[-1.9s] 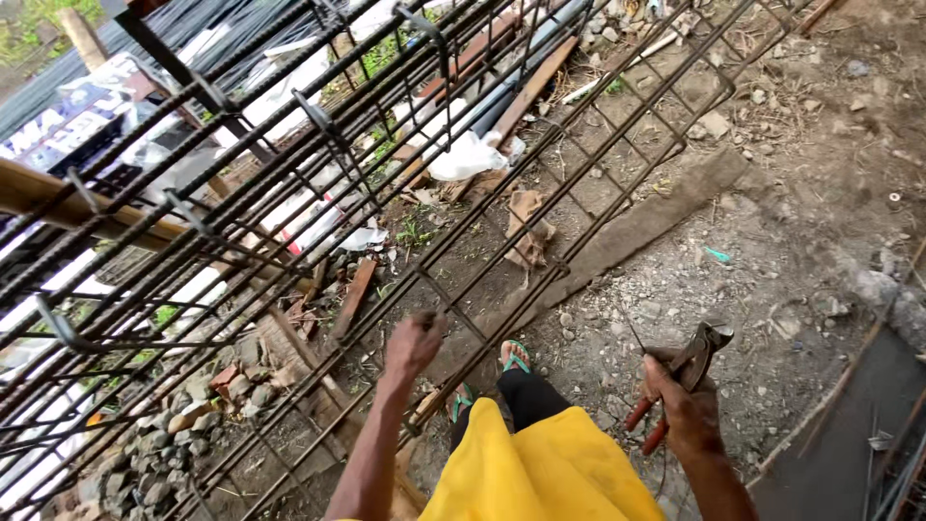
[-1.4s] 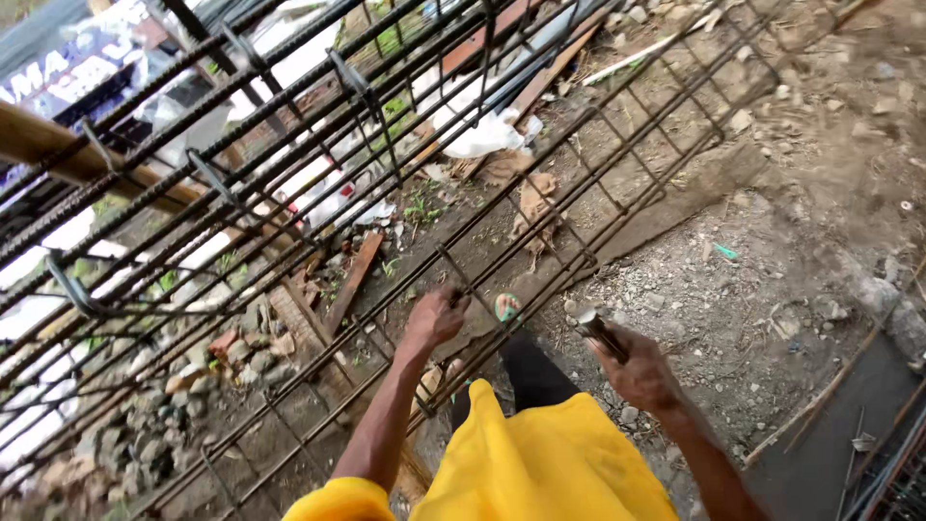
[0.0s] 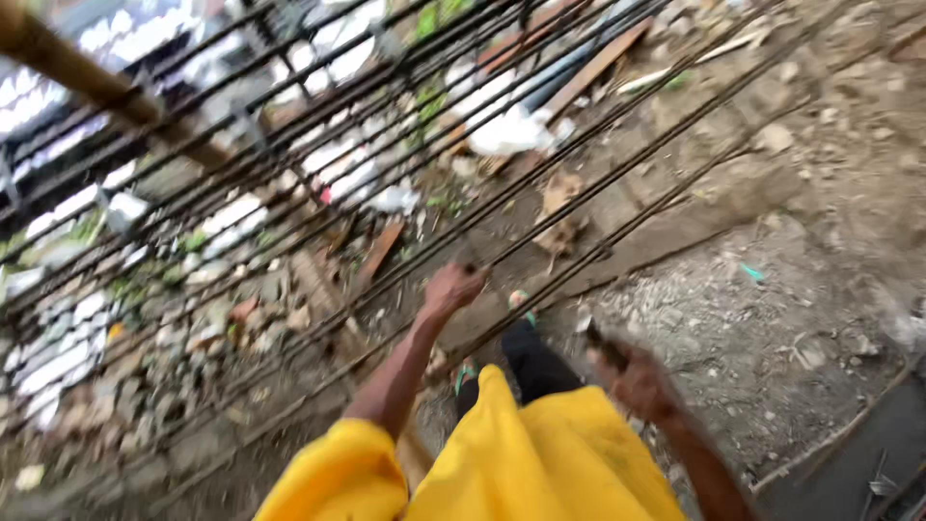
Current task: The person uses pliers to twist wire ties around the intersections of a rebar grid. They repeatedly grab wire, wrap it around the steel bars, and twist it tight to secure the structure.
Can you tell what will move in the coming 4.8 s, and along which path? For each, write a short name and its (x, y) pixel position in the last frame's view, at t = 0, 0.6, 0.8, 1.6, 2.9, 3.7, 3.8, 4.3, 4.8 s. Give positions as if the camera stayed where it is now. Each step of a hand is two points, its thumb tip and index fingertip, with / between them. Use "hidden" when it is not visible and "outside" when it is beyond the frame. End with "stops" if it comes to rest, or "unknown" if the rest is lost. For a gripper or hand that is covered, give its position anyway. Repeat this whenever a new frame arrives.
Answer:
red-handled pliers: (608, 352) (585, 304) (576, 290) (519, 274) (517, 278) (517, 278) (518, 278) (527, 277) (524, 267)
left hand: (493, 264)/(479, 283) (494, 266)/(483, 283) (489, 271)/(479, 288) (471, 265)/(472, 270) (481, 266)/(485, 272) (488, 260)/(480, 276) (484, 262)/(477, 271) (492, 256)/(488, 270) (492, 270)/(487, 291)
right hand: (594, 353)/(586, 347) (565, 313)/(563, 309) (555, 301)/(558, 299) (503, 282)/(509, 285) (502, 279)/(504, 287) (494, 275)/(500, 276) (494, 275)/(501, 275) (505, 281)/(511, 283) (501, 270)/(508, 270)

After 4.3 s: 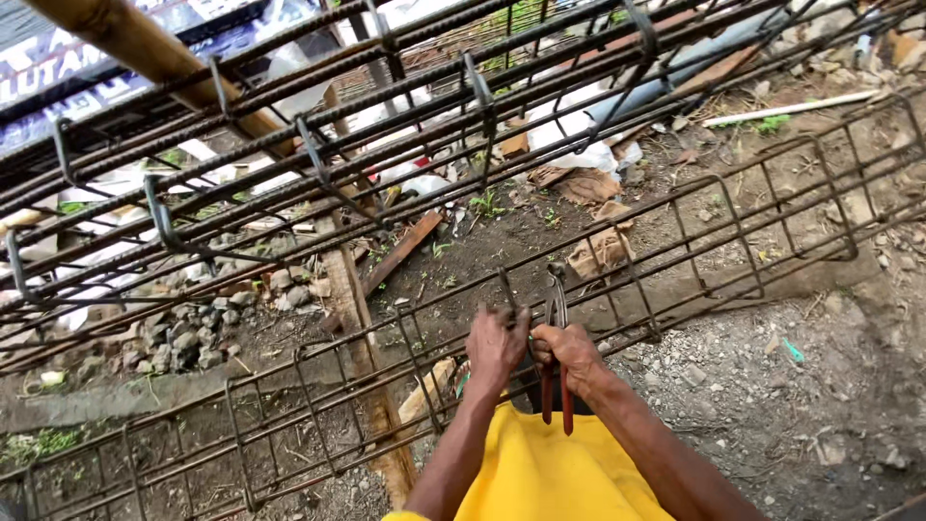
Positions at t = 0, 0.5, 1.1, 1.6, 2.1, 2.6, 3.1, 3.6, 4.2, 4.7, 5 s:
red-handled pliers: (557, 340) (557, 338) (535, 327) (518, 339) (537, 312) (534, 300) (534, 296) (573, 385) (595, 358) (574, 336) (590, 324)
thin tie wire: (528, 331) (526, 328) (518, 333) (517, 329) (517, 326) (521, 319) (520, 321) (519, 323) (516, 346) hidden hidden
left hand: (526, 314)/(517, 323) (522, 322)/(512, 342) (522, 316)/(519, 320) (512, 318)/(516, 324) (515, 334)/(508, 340) (520, 338)/(513, 344) (509, 348)/(508, 349) (507, 333)/(508, 338) (529, 369)/(535, 360) (566, 346)/(560, 306) (580, 327)/(571, 295)
right hand: (533, 338)/(539, 342) (532, 334)/(540, 336) (536, 349)/(529, 342) (524, 358)/(529, 329) (531, 329)/(529, 320) (519, 318)/(535, 323) (528, 329)/(542, 324) (542, 377)/(562, 399) (583, 367)/(564, 362) (568, 373)/(589, 363) (629, 329)/(627, 315)

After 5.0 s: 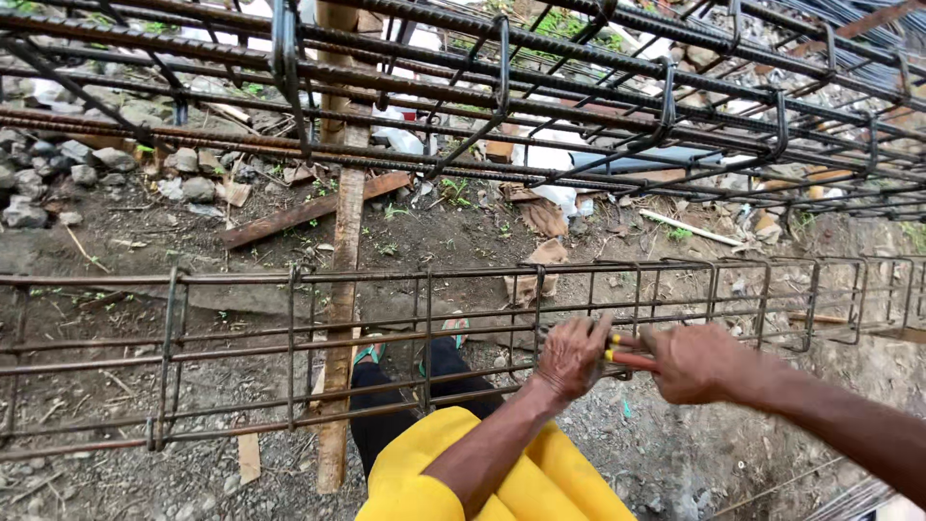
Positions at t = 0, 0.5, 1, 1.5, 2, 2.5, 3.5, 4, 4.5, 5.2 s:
red-handled pliers: (619, 352) (624, 364) (630, 359) (633, 360) (582, 501) outside outside outside outside (658, 519)
left hand: (601, 351)/(610, 320) (609, 370)/(621, 361) (624, 372)/(621, 355) (635, 363)/(618, 364) (550, 479)/(542, 486) outside outside outside outside outside
right hand: (667, 370)/(655, 356) (648, 411)/(669, 387) (661, 386)/(659, 373) (648, 370)/(655, 363) (601, 520)/(614, 520) outside (742, 520)/(718, 482) outside outside (642, 505)/(633, 507)

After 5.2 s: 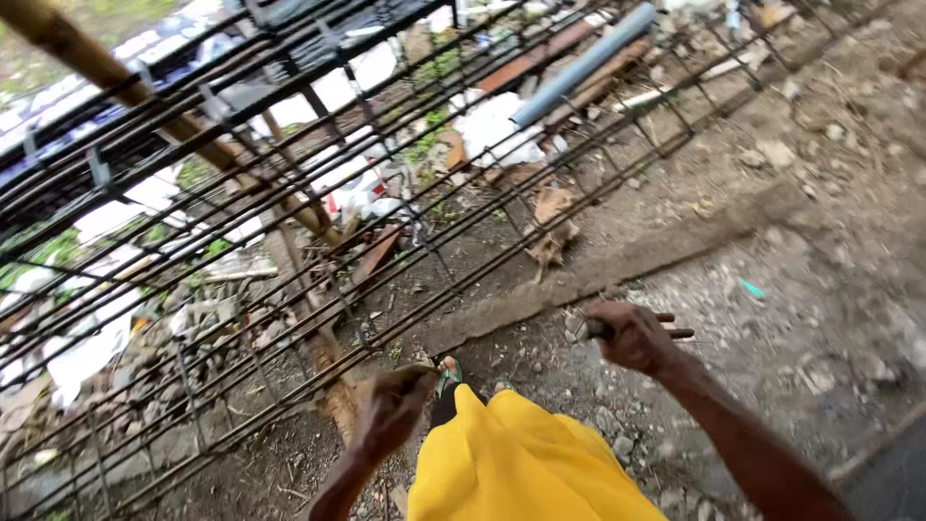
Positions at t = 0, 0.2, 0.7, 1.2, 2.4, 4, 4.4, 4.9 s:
red-handled pliers: (628, 327) (688, 324) (549, 382) (533, 336) (496, 306) (495, 339) (532, 350) (550, 333)
thin tie wire: hidden hidden (492, 378) (467, 312) (461, 296) (455, 297) (460, 300) (467, 305)
left hand: (435, 377)/(444, 380) (444, 384)/(445, 412) (479, 379)/(484, 388) (435, 300)/(437, 308) (461, 314)/(450, 312) (455, 289)/(451, 304) (468, 312)/(461, 322) (474, 325)/(482, 325)
right hand: (606, 325)/(595, 331) (649, 325)/(619, 304) (542, 387)/(492, 375) (511, 336)/(504, 327) (456, 289)/(471, 291) (453, 316)/(471, 323) (490, 332)/(506, 340) (525, 336)/(525, 320)

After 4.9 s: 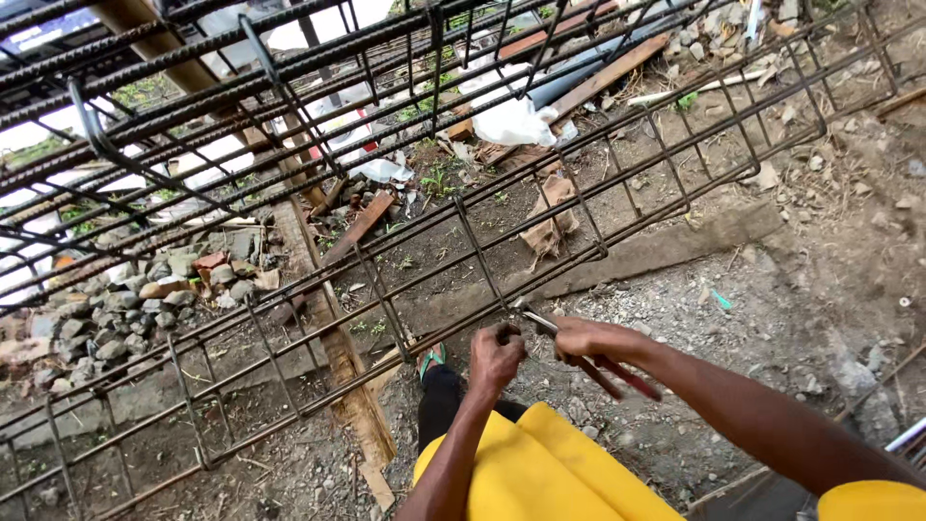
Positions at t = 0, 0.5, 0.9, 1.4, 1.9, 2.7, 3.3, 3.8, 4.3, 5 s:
red-handled pliers: (579, 347) (575, 356) (556, 385) (576, 363) (581, 350) (569, 381) (646, 365) (717, 381) (595, 386) (484, 414)
thin tie wire: (512, 317) (505, 321) (513, 327) hidden hidden hidden hidden hidden hidden (425, 394)
left hand: (519, 341)/(526, 340) (514, 342)/(524, 340) (540, 327)/(540, 329) (546, 311)/(552, 328) (546, 304)/(559, 324) (558, 316)/(569, 327) (639, 358)/(650, 336) (544, 358)/(553, 350) (510, 372)/(523, 362) (374, 378)/(401, 387)
right hand: (555, 349)/(550, 328) (553, 355)/(551, 351) (547, 359)/(546, 359) (588, 395)/(596, 382) (599, 397)/(591, 353) (588, 419)/(601, 419) (633, 384)/(629, 393) (724, 389)/(675, 374) (564, 383)/(557, 379) (458, 410)/(458, 414)

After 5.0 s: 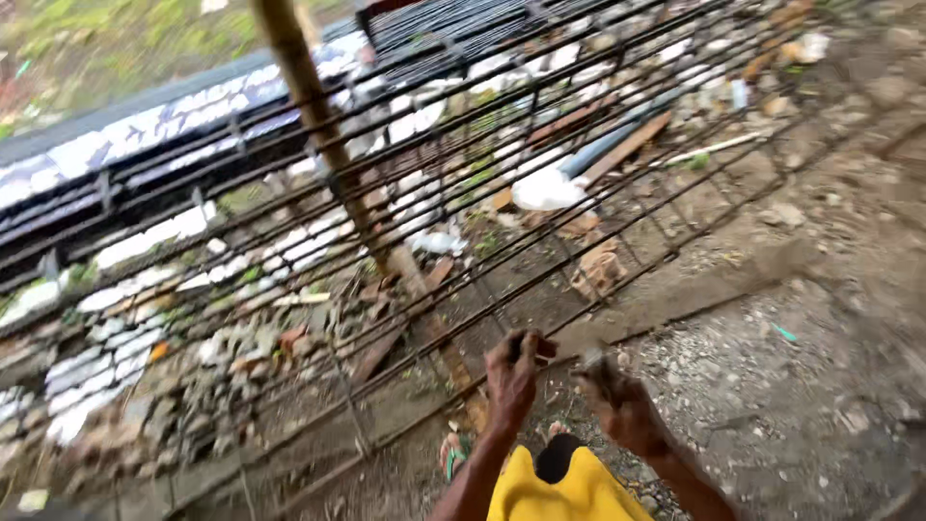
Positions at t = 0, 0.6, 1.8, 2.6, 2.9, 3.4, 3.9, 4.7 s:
red-handled pliers: (609, 385) (639, 453) (593, 347) (530, 310) (525, 313) (519, 330) (526, 316) (525, 304)
thin tie wire: (561, 359) hidden hidden (498, 307) (495, 307) (499, 313) (501, 305) (501, 303)
left hand: (531, 331)/(551, 341) (501, 312)/(509, 315) (478, 314)/(481, 309) (487, 292)/(486, 303) (478, 289)/(483, 296) (497, 298)/(498, 296) (505, 299)/(486, 306) (497, 295)/(492, 318)
right hand: (584, 384)/(585, 389) (619, 441)/(612, 441) (571, 349)/(573, 353) (515, 316)/(525, 329) (510, 317)/(517, 329) (504, 336)/(504, 340) (507, 309)/(512, 312) (509, 307)/(516, 319)

